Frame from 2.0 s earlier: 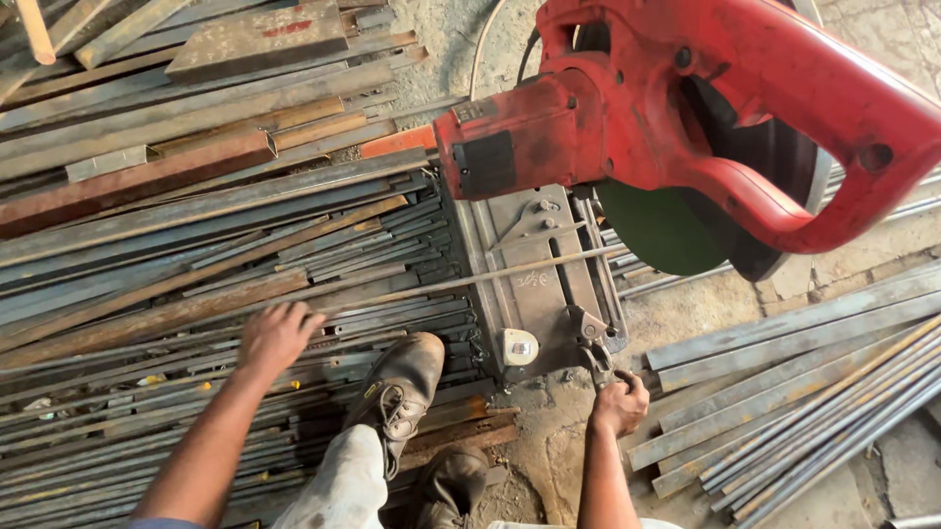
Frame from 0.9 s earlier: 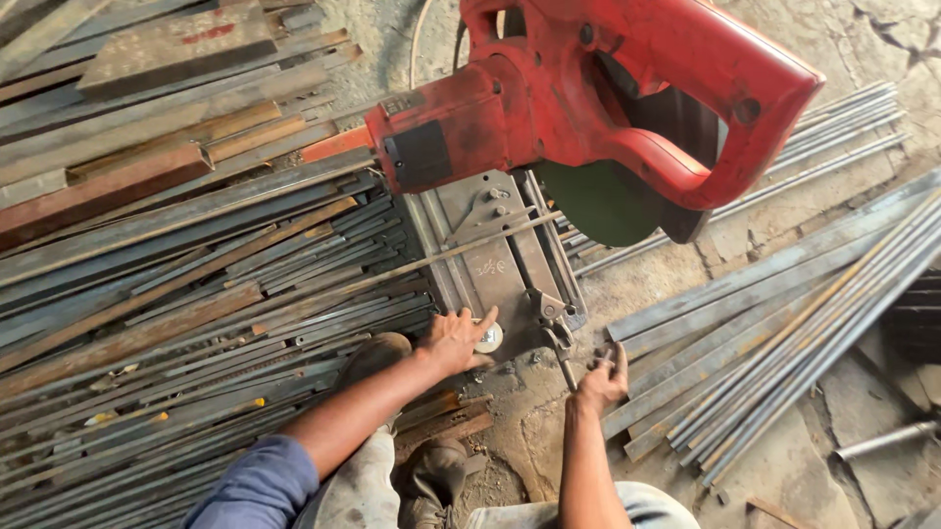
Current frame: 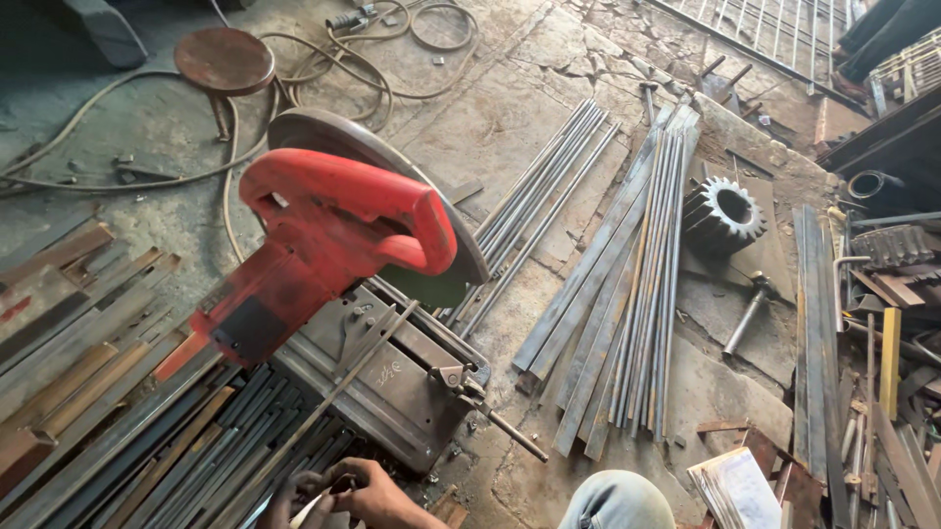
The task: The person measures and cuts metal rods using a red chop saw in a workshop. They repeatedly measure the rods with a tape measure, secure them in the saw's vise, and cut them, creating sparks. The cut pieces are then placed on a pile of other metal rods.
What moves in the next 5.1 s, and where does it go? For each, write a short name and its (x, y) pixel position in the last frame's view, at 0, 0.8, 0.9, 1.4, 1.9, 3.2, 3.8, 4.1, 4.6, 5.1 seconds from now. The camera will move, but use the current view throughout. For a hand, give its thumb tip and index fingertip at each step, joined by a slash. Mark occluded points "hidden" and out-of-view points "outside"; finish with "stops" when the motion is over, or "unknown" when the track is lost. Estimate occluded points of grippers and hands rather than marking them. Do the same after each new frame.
white and blue tape measure: (326, 503) outside outside (297, 522) (337, 520) (253, 510) (255, 506) (254, 504) (234, 474) (245, 479)
left hand: (327, 493)/(317, 475) (337, 502)/(324, 486) (336, 504)/(323, 490) (339, 509)/(324, 504) (352, 509)/(321, 508) (271, 495)/(261, 513) (271, 492)/(259, 509) (269, 491)/(258, 509) (253, 458)/(239, 466) (262, 461)/(245, 466)
right hand: (329, 503)/(326, 487) (498, 393)/(493, 386) (551, 369)/(541, 365) (547, 411)/(522, 395) (383, 468)/(382, 485) (381, 363)/(381, 364) (379, 360)/(380, 362) (379, 361)/(380, 362) (388, 391)/(384, 375) (363, 404)/(361, 396)

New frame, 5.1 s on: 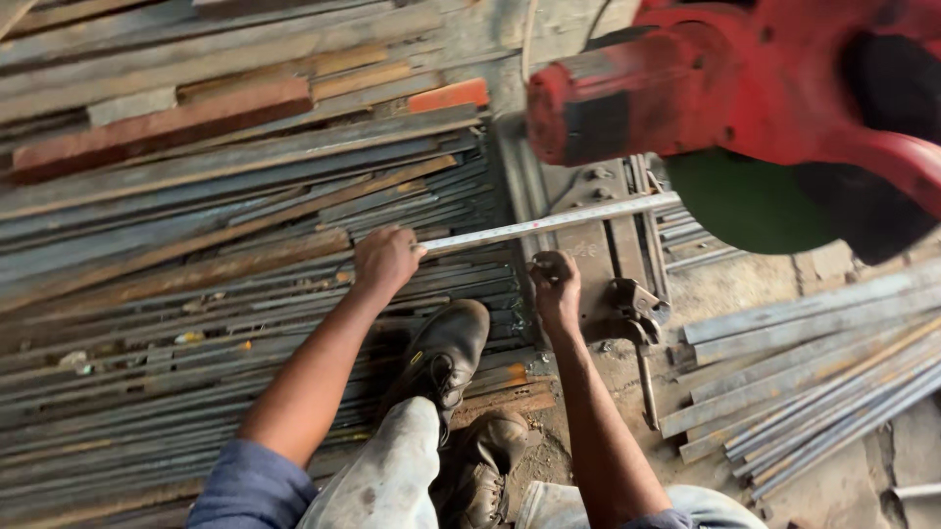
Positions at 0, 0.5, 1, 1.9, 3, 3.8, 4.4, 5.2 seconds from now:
long thin metal rod: (404, 251) (409, 263) (410, 258) (406, 258) (406, 249) (406, 249) (379, 258) (396, 259)
white and blue tape measure: (403, 253) (409, 255) (411, 253) (411, 253) (437, 281) (488, 278) (460, 260) (460, 260)
red chop saw: (765, 103) (765, 103) (765, 103) (765, 103) (765, 103) (765, 103) (765, 103) (681, 182)
small white chalk piece: hidden (491, 244) (483, 239) (496, 237) (560, 269) (595, 276) stops
left hand: (425, 250)/(410, 243) (427, 251)/(410, 248) (430, 250)/(412, 248) (432, 251)/(413, 248) (458, 280)/(443, 275) (509, 270)/(484, 231) (312, 278)/(290, 273) (450, 252)/(427, 247)
right hand: (534, 268)/(537, 259) (505, 258)/(503, 242) (499, 250)/(494, 235) (514, 248)/(508, 234) (609, 250)/(595, 238) (525, 272)/(498, 279) outside (773, 350)/(857, 228)

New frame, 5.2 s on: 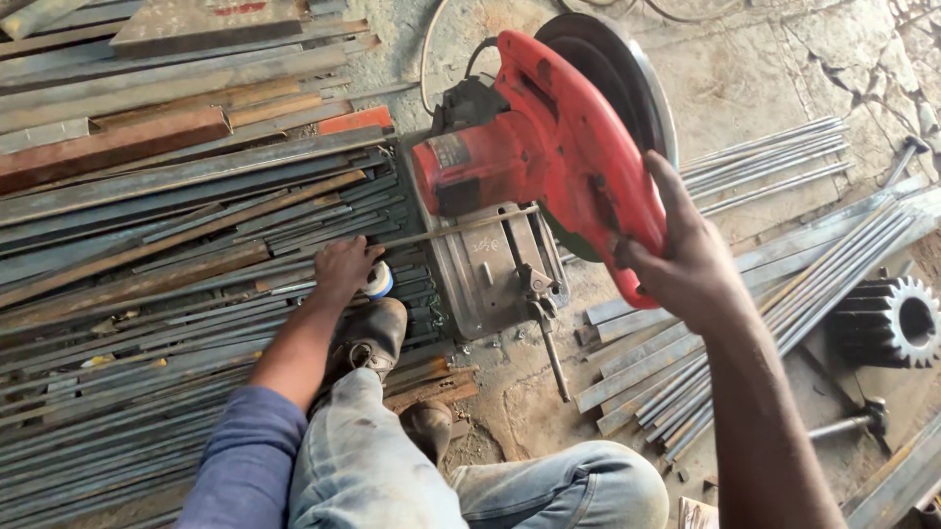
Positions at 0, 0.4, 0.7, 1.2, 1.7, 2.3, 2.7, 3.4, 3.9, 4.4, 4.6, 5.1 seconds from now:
long thin metal rod: (331, 256) (321, 252) (329, 245) (333, 233) (335, 230) (336, 222) (334, 222) (337, 224) (334, 223) (315, 246) (303, 256) (303, 256)
red chop saw: (559, 162) (575, 169) (576, 167) (581, 171) (580, 170) (586, 171) (588, 187) (592, 177) (582, 172) (575, 172) (562, 176) (559, 183)
left hand: (383, 251)/(360, 250) (385, 239)/(365, 241) (395, 230)/(374, 233) (401, 222)/(380, 226) (401, 219)/(380, 223) (403, 213)/(385, 213) (406, 207)/(384, 210) (403, 209)/(382, 212) (400, 213)/(379, 214) (367, 265)/(368, 228) (352, 281)/(350, 239) (347, 281)/(340, 237)
right hand: (616, 245)/(651, 154) (626, 272)/(629, 258) (627, 265)/(636, 261) (624, 248)/(626, 234) (623, 244)/(629, 231) (625, 243)/(627, 222) (622, 237)/(629, 223) (630, 227)/(634, 206) (619, 247)/(622, 227) (635, 283)/(634, 268) (630, 296)/(627, 280) (624, 305)/(625, 282)

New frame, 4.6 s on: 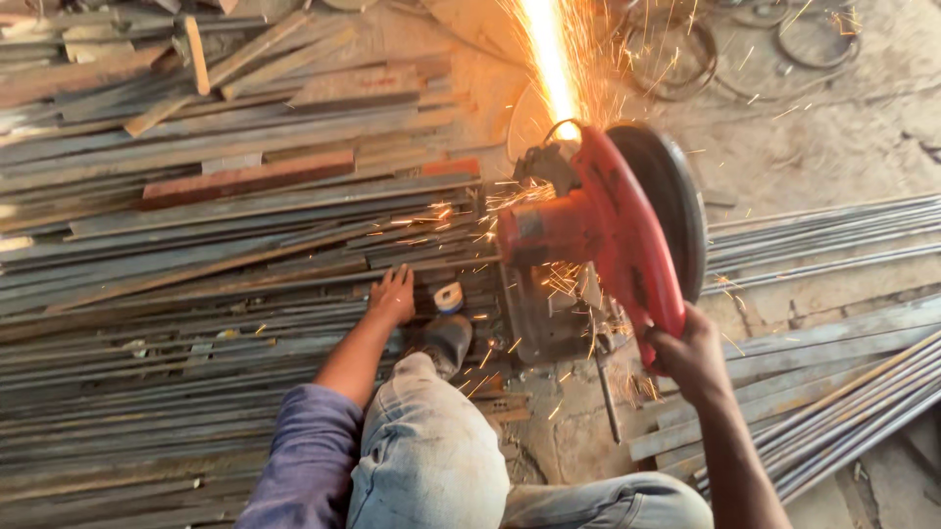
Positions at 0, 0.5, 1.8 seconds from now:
red chop saw: (603, 223) (603, 236) (608, 267)
left hand: (406, 304)/(409, 268) (402, 304)/(402, 266) (615, 356)/(643, 291)
right hand: (648, 330)/(648, 316) (640, 336)/(644, 316) (695, 354)/(689, 332)

